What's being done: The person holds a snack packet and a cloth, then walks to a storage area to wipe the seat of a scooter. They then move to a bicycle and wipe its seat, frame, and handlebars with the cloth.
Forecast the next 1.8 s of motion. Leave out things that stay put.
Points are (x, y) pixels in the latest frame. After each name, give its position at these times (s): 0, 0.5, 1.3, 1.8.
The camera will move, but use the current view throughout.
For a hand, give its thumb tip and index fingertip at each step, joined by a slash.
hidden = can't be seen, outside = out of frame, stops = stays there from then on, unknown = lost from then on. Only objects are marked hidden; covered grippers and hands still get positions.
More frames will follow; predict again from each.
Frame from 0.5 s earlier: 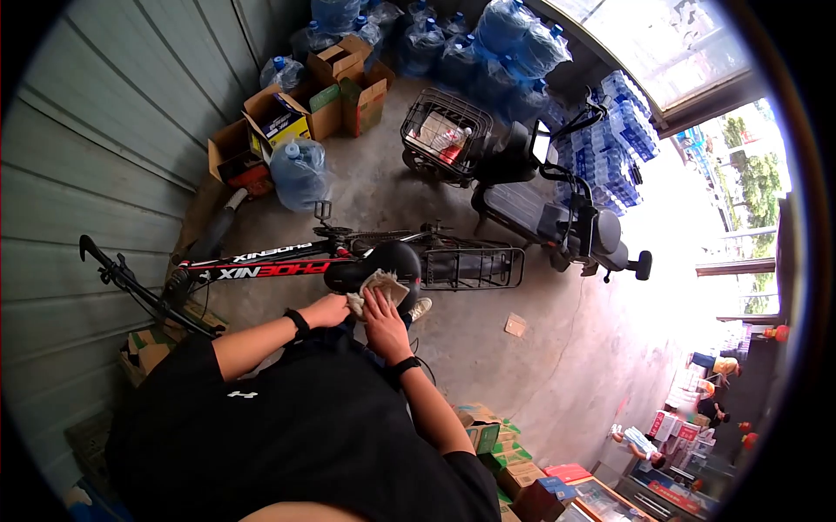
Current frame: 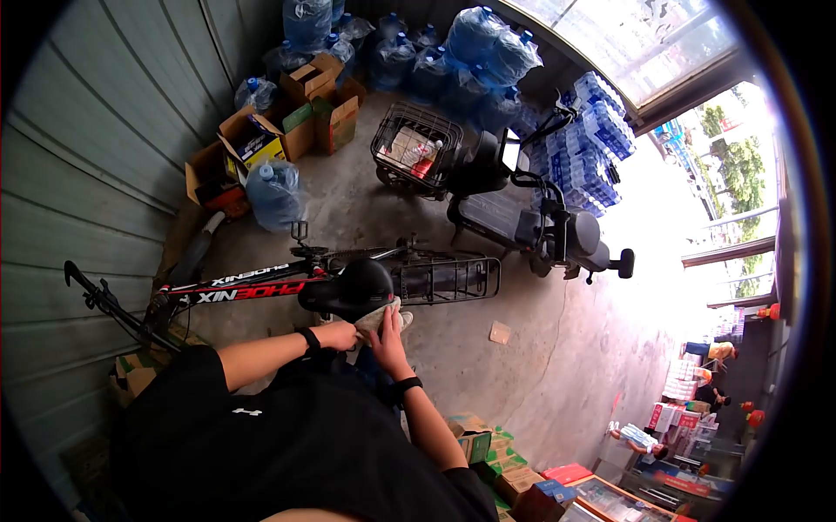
beige cloth: (374, 318) (377, 323) (373, 311) (370, 277)
left hand: (356, 340)/(347, 341) (365, 333)/(362, 332) (356, 313)/(358, 306) (347, 303)/(338, 297)
right hand: (369, 332)/(388, 305) (388, 309)/(381, 306) (389, 303)/(386, 308) (354, 266)/(367, 252)

